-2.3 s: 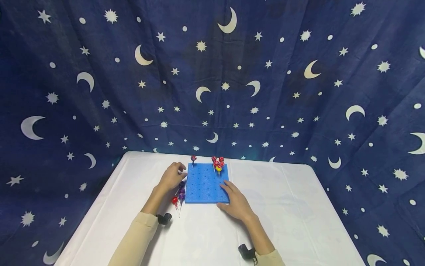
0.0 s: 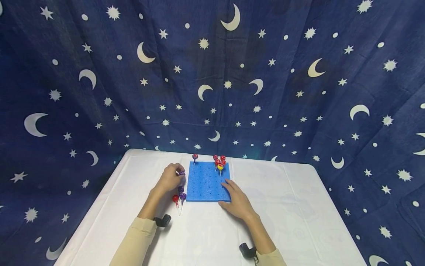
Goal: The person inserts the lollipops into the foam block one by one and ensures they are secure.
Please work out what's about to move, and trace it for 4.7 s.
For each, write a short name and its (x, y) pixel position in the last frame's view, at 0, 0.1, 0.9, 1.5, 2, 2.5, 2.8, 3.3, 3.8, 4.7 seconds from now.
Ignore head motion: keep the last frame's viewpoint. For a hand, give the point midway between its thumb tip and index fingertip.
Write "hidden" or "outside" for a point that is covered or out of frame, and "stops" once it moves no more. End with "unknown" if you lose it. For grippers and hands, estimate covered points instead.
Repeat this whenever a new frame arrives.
purple lollipop: (183, 174) (183, 172) (188, 165) (191, 162) (194, 160) stops
left hand: (184, 175) (184, 173) (190, 166) (193, 163) (195, 161) (198, 161) (200, 161) stops

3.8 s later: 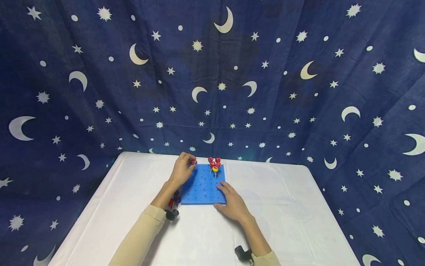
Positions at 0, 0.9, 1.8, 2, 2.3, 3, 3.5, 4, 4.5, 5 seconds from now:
left hand: (196, 163) (196, 161) (195, 161) (192, 162) (188, 166) (181, 184) (178, 192) (177, 194) (177, 192) (177, 188)

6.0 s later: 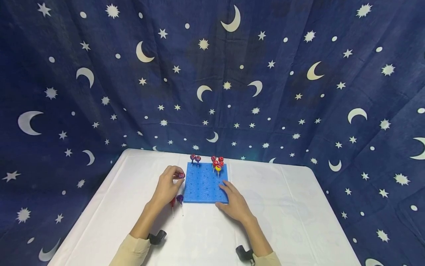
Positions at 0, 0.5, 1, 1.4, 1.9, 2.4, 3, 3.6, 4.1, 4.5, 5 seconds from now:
purple lollipop: (182, 175) (185, 172) (187, 170) (188, 168) (188, 165) (190, 164) stops
left hand: (183, 178) (187, 174) (189, 171) (190, 170) (190, 167) (191, 165) (193, 165) (193, 165) (193, 165) (189, 171) (182, 184)

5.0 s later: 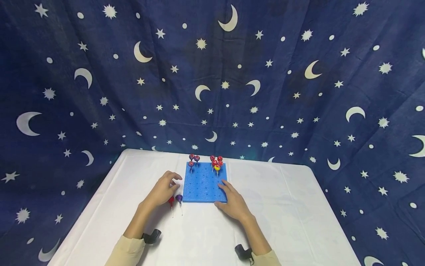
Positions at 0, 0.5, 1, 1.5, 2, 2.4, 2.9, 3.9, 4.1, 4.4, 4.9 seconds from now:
red lollipop: (171, 199) (171, 199) (172, 197) (172, 197) (172, 192) (172, 187) (175, 181) (183, 173) (186, 171) (187, 169) (190, 167)
left hand: (181, 183) (175, 195) (176, 201) (176, 201) (176, 194) (176, 188) (179, 182) (187, 175) (189, 172) (190, 170) (193, 168)

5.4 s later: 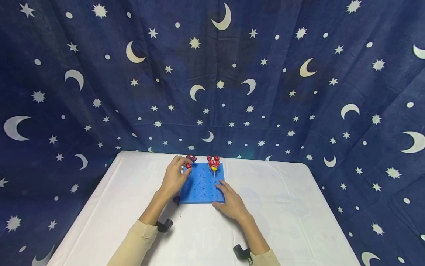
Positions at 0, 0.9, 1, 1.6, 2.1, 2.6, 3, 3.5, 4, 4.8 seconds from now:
left hand: (192, 167) (195, 166) (195, 166) (196, 165) (197, 166) (197, 167) (194, 165) (189, 170) (185, 182) (179, 196)

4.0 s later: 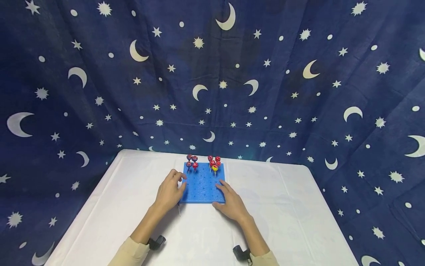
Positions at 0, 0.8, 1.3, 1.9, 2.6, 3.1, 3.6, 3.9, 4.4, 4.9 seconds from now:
purple lollipop: (177, 198) (178, 197) (177, 195) (177, 194) (175, 188) (179, 183) (180, 180) (183, 179) (186, 175) (189, 172)
left hand: (186, 182) (179, 196) (180, 198) (179, 197) (178, 190) (182, 184) (183, 181) (185, 180) (188, 177) (191, 174)

